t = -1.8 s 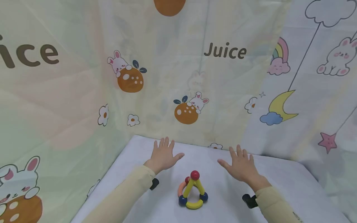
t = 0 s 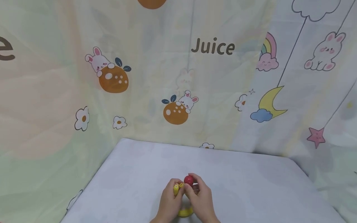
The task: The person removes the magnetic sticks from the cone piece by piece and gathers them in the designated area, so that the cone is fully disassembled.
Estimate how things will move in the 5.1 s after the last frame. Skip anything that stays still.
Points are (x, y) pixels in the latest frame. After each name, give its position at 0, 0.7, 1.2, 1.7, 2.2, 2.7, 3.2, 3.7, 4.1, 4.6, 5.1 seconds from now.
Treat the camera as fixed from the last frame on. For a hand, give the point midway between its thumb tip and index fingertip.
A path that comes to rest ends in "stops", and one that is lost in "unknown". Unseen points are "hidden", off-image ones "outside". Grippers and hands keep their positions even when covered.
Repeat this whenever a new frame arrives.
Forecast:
red magnetic ball: (189, 180) (207, 186) (217, 176) (215, 175) stops
red magnetic ball: (179, 186) (179, 186) (179, 186) (179, 186) (179, 186) (179, 186) (179, 186) (174, 186) (170, 185) (171, 184) (167, 183)
dark blue magnetic ball: (192, 205) (192, 205) (192, 205) (192, 205) (192, 205) (192, 205) (192, 205) (178, 208) (172, 206) (174, 205) (170, 204)
dark blue magnetic ball: (170, 206) (170, 206) (170, 206) (170, 206) (170, 206) (170, 206) (170, 206) (159, 202) (152, 198) (153, 198) (149, 197)
straight yellow magnetic stick: hidden (181, 197) (181, 197) (180, 198) (181, 198) (177, 195) (192, 193) (195, 203) (189, 207) (191, 207) (206, 199)
straight yellow magnetic stick: (176, 190) (160, 195) (160, 195) (159, 195) (159, 195) (159, 197) (158, 203) (143, 196) (139, 192) (140, 192) (136, 192)
straight peach magnetic stick: hidden (170, 190) (170, 190) (170, 191) (170, 190) (170, 190) (169, 189) (162, 189) (157, 189) (158, 189) (154, 188)
curved yellow magnetic stick: (186, 212) (186, 212) (186, 212) (186, 212) (186, 212) (186, 212) (186, 212) (172, 211) hidden hidden hidden
curved yellow magnetic stick: hidden (189, 193) (189, 193) (189, 193) (189, 193) (189, 193) (189, 193) (182, 196) (177, 193) (178, 194) (174, 192)
left hand: (185, 186) (173, 190) (173, 190) (173, 190) (172, 190) (161, 182) (155, 185) (178, 195) (182, 211) (182, 213) (178, 209)
right hand: (187, 180) (208, 187) (219, 177) (219, 176) (224, 176) (183, 195) (191, 193) (201, 201) (194, 208) (195, 210) (212, 200)

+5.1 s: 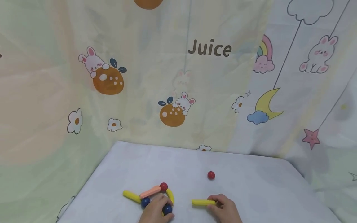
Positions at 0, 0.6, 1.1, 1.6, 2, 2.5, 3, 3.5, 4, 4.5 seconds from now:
red magnetic ball: (163, 187) (164, 187) (164, 187) (167, 187) (169, 189) (169, 188) (166, 190) (166, 193) (167, 195) (168, 197)
dark blue magnetic ball: (146, 202) (145, 202) (145, 202) (149, 202) (150, 202) (149, 201) (144, 203) (145, 202) (145, 198) (148, 189)
straight yellow magnetic stick: (204, 203) (231, 186) (235, 179) stops
straight yellow magnetic stick: (132, 196) (132, 196) (132, 196) (135, 196) (138, 194) (137, 193) (134, 192) (134, 193) (139, 186) (149, 177)
straight peach magnetic stick: (150, 192) (150, 192) (150, 192) (154, 192) (155, 192) (155, 192) (151, 193) (148, 193) (155, 185) (181, 191)
curved yellow magnetic stick: hidden hidden hidden hidden hidden hidden hidden hidden (143, 207) (143, 196)
curved yellow magnetic stick: (171, 196) (170, 196) (171, 196) (175, 196) (177, 198) (174, 195) (170, 200) (169, 201) (168, 203) (167, 204)
left hand: (176, 214) (176, 214) (175, 213) (177, 213) (179, 213) (179, 216) (176, 212) (175, 211) (175, 215) (168, 210)
right hand: (210, 203) (240, 188) (244, 180) (248, 180) (225, 182) (176, 194) (171, 196) (151, 193) (153, 188) (183, 191)

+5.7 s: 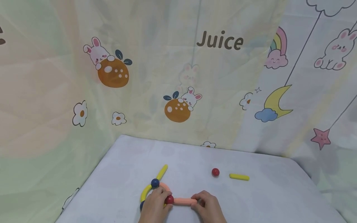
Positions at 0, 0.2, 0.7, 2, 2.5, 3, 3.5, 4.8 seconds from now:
dark blue magnetic ball: (143, 206) (144, 204) (144, 202) (145, 202) (145, 200) (148, 186) (153, 182) (154, 189)
dark blue magnetic ball: (155, 183) (158, 183) (157, 182) (161, 183) (162, 182) (170, 185) (173, 190) (172, 202)
straight yellow magnetic stick: (162, 172) (165, 173) (165, 172) (171, 175) (173, 175) (185, 187) (187, 199) (188, 202)
straight peach magnetic stick: (186, 202) (187, 201) (199, 193) (241, 185) stops
curved yellow magnetic stick: (145, 193) (147, 191) (147, 189) (150, 189) (151, 187) (160, 181) (164, 183) (164, 190)
curved peach magnetic stick: (165, 186) (167, 188) (166, 186) (170, 190) (170, 190) (172, 196) (170, 201) hidden
right hand: (191, 203) (193, 203) (208, 195) (250, 185) (256, 186) (224, 194) (191, 205) (197, 203)

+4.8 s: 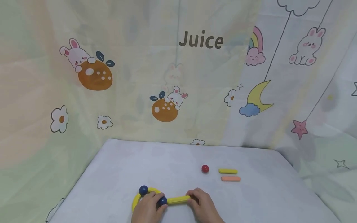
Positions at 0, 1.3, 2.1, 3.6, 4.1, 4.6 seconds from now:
red magnetic ball: hidden hidden hidden hidden (143, 198) (123, 198)
dark blue magnetic ball: (143, 190) (142, 190) (152, 187) (157, 192) (163, 190) hidden
dark blue magnetic ball: (162, 201) (161, 200) (166, 204) (178, 199) (185, 194) (169, 207)
straight yellow magnetic stick: (178, 200) (232, 186) stops
curved yellow magnetic stick: (155, 191) (153, 189) (162, 191) (169, 192) (176, 188) (164, 202)
curved yellow magnetic stick: (136, 201) (134, 200) (142, 197) (150, 189) (151, 189) (135, 193)
left hand: (167, 205) (165, 204) (171, 207) (155, 205) (145, 197) (165, 202)
right hand: (188, 200) (243, 188) (240, 187) (177, 200) (184, 195) (167, 209)

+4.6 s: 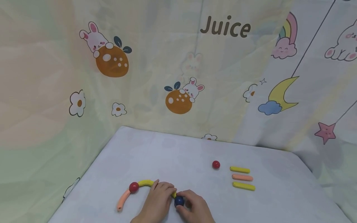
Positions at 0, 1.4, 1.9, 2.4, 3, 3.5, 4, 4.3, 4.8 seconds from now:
red magnetic ball: (134, 187) (131, 196) (131, 196) (132, 196) (137, 196) (146, 196) stops
dark blue magnetic ball: (179, 201) (195, 167) (195, 159) stops
curved yellow magnetic stick: (174, 195) (170, 195) (169, 195) (170, 195) (173, 195) (184, 195) (196, 190) (211, 186) (218, 187)
curved yellow magnetic stick: (146, 183) (140, 193) (141, 193) (141, 193) (145, 193) hidden hidden hidden hidden
curved peach magnetic stick: (123, 199) (116, 206) (117, 206) (117, 206) (122, 204) (133, 206) (134, 206) stops
left hand: (175, 195) (172, 198) (171, 198) (172, 198) (177, 198) (181, 202) (176, 198) (177, 198) (179, 197)
right hand: (177, 202) (196, 168) (196, 160) (198, 161) (177, 198) (189, 200) (202, 194) (218, 190) (222, 189)

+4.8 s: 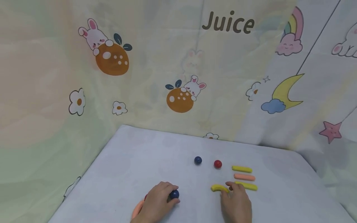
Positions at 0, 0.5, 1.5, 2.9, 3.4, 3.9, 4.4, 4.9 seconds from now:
red magnetic ball: (146, 197) (151, 199) hidden hidden hidden (174, 197) stops
dark blue magnetic ball: (175, 195) (178, 200) (187, 199) (200, 169) stops
curved yellow magnetic stick: hidden hidden (169, 196) (170, 196) (178, 200) (188, 197) (212, 201) (220, 197)
left hand: (180, 197) (185, 201) (169, 199) (170, 198) (178, 202) stops
right hand: (224, 189) (183, 203) (185, 199) (208, 172) (182, 205) (194, 202) (218, 204) (230, 198)

